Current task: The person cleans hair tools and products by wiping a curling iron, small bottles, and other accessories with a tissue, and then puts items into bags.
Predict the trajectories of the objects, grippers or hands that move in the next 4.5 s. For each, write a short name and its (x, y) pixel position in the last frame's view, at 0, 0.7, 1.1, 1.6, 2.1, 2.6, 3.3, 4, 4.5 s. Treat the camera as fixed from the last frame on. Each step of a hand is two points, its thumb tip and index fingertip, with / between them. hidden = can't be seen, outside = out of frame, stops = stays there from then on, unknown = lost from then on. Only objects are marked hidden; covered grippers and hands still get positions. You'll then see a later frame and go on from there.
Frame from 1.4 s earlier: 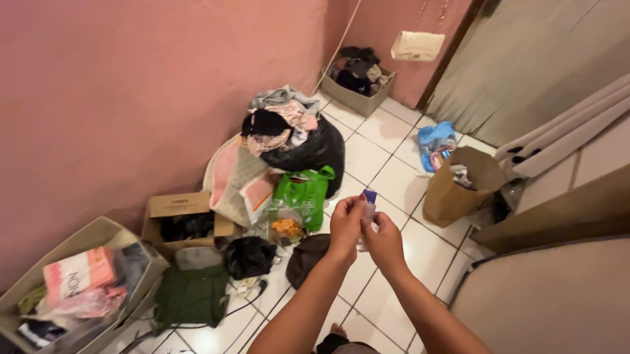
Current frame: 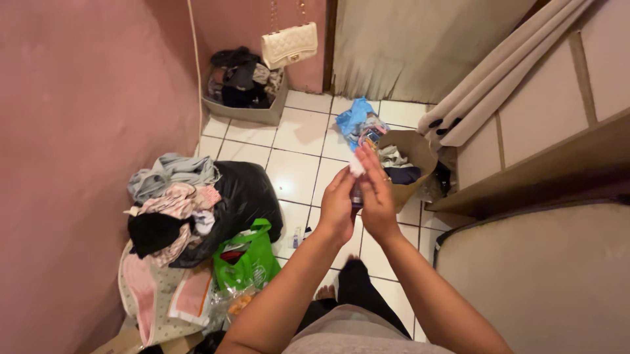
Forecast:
small clear bottle with blue cap: (356, 192) (432, 71) (467, 47) (541, 3) outside outside outside outside outside
crumpled white tissue: (356, 165) (448, 77) (480, 61) (554, 20) outside outside outside outside outside
left hand: (351, 175)/(355, 165) (421, 59)/(430, 60) (469, 38)/(475, 34) outside outside outside outside outside outside
right hand: (362, 179)/(353, 156) (444, 72)/(437, 67) (471, 56)/(471, 51) (533, 14)/(540, 14) outside outside outside outside outside

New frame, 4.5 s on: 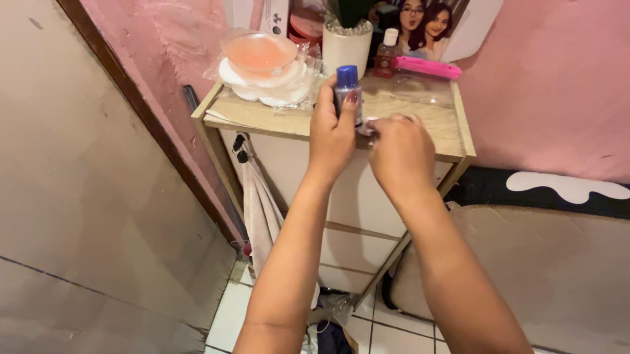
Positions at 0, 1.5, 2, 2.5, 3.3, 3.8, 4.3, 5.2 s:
small clear bottle with blue cap: (348, 94) (180, 148) (179, 151) (309, 103) (322, 90) (323, 90) (367, 69) (443, 67)
crumpled white tissue: (367, 127) (263, 106) (204, 124) (331, 120) hidden hidden (394, 108) (406, 103)
clear flat pouch with hot pink clasp: (423, 80) (423, 80) (423, 80) (423, 80) (423, 80) (423, 80) (423, 80) (455, 82)
left hand: (351, 96)/(343, 74) (171, 147)/(169, 126) (172, 151)/(168, 128) (308, 105)/(301, 81) (313, 85)/(319, 71) (316, 87)/(322, 73) (391, 84)/(369, 67) (433, 107)/(432, 72)
right hand: (394, 136)/(380, 128) (269, 116)/(269, 117) (229, 129)/(219, 127) (340, 125)/(333, 121) (346, 98)/(340, 98) (382, 97)/(380, 97) (402, 130)/(391, 121) (394, 133)/(391, 128)

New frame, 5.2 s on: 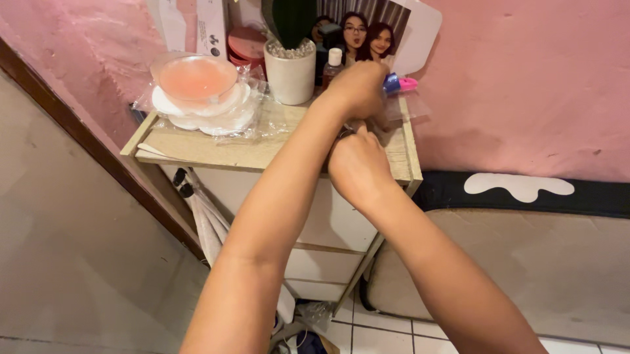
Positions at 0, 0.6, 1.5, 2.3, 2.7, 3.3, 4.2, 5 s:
small clear bottle with blue cap: (386, 87) (368, 61) (352, 54) (330, 103) (324, 95) (314, 99) (295, 102) (295, 102)
crumpled white tissue: (351, 126) (367, 140) (394, 163) (471, 228) (451, 235) (446, 233) (434, 227) (431, 226)
clear flat pouch with hot pink clasp: (402, 98) (392, 85) (384, 97) (381, 106) stops
left hand: (380, 127)/(377, 91) (379, 75)/(376, 53) (376, 79)/(363, 43) (334, 91)/(328, 80) (328, 87)/(318, 69) (323, 87)/(312, 67) (299, 91)/(297, 73) (298, 94)/(305, 75)
right hand: (341, 157)/(339, 151) (363, 130)/(356, 117) (403, 179)/(396, 175) (489, 244)/(477, 225) (470, 248)/(456, 232) (463, 244)/(449, 230) (448, 238)/(435, 223) (445, 238)/(433, 222)

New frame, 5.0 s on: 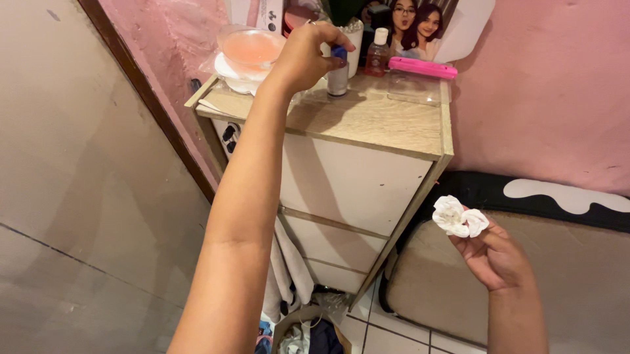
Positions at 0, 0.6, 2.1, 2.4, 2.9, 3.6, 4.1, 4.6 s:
crumpled white tissue: (460, 217) (457, 227) outside outside outside stops
left hand: (341, 65)/(349, 46) (339, 60)/(346, 43) outside outside outside outside outside outside
right hand: (471, 225)/(461, 209) (468, 238)/(457, 221) outside outside outside outside outside outside

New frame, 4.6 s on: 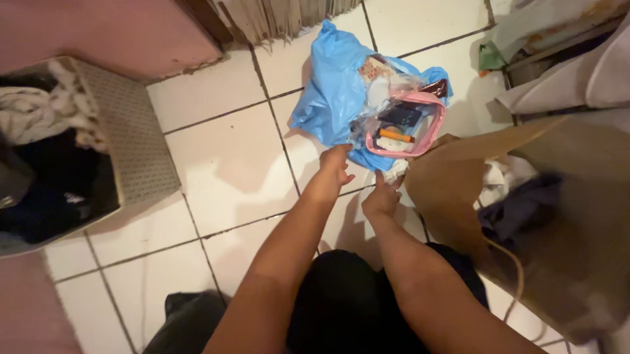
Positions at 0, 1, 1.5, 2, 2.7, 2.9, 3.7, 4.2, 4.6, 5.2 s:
crumpled white tissue: (395, 171) (341, 176) (321, 176) (284, 147) (282, 166) stops
blue plastic bag: (352, 95) (310, 106) (302, 114) (299, 111) (300, 111) (300, 112) (297, 123) stops
clear cosmetic pouch with pink trim: (405, 124) (364, 151) (354, 163) (353, 161) (346, 175) (342, 149) (305, 131) (310, 136) stops
left hand: (351, 146)/(345, 149) (301, 150)/(293, 145) (300, 162)/(287, 153) (299, 178)/(296, 167) (316, 198)/(303, 167) (321, 198)/(305, 170) (314, 173)/(308, 162) (317, 153)/(308, 150) (313, 169)/(324, 175) outside
right hand: (373, 201)/(379, 173) (340, 177)/(346, 166) (322, 172)/(325, 165) (286, 146)/(289, 131) (353, 172)/(362, 142) (349, 146)/(357, 141) (323, 137)/(318, 130) (330, 138)/(329, 129) (330, 164)/(326, 161) outside

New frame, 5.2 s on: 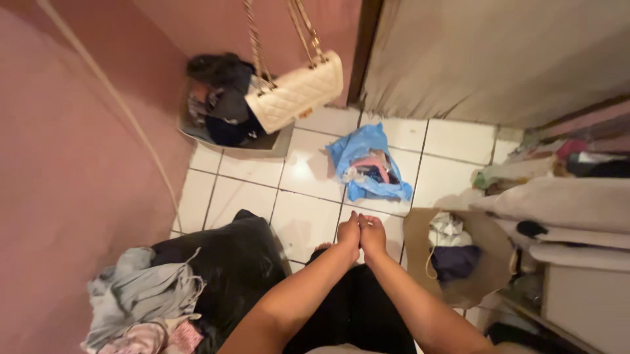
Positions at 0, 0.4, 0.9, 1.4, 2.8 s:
left hand: (354, 212)/(363, 223) (343, 217)/(349, 222) (277, 212)/(285, 213) (116, 50)/(120, 65) outside
right hand: (361, 216)/(362, 218) (355, 219)/(355, 223) (299, 205)/(299, 206) (120, 51)/(122, 52) unknown

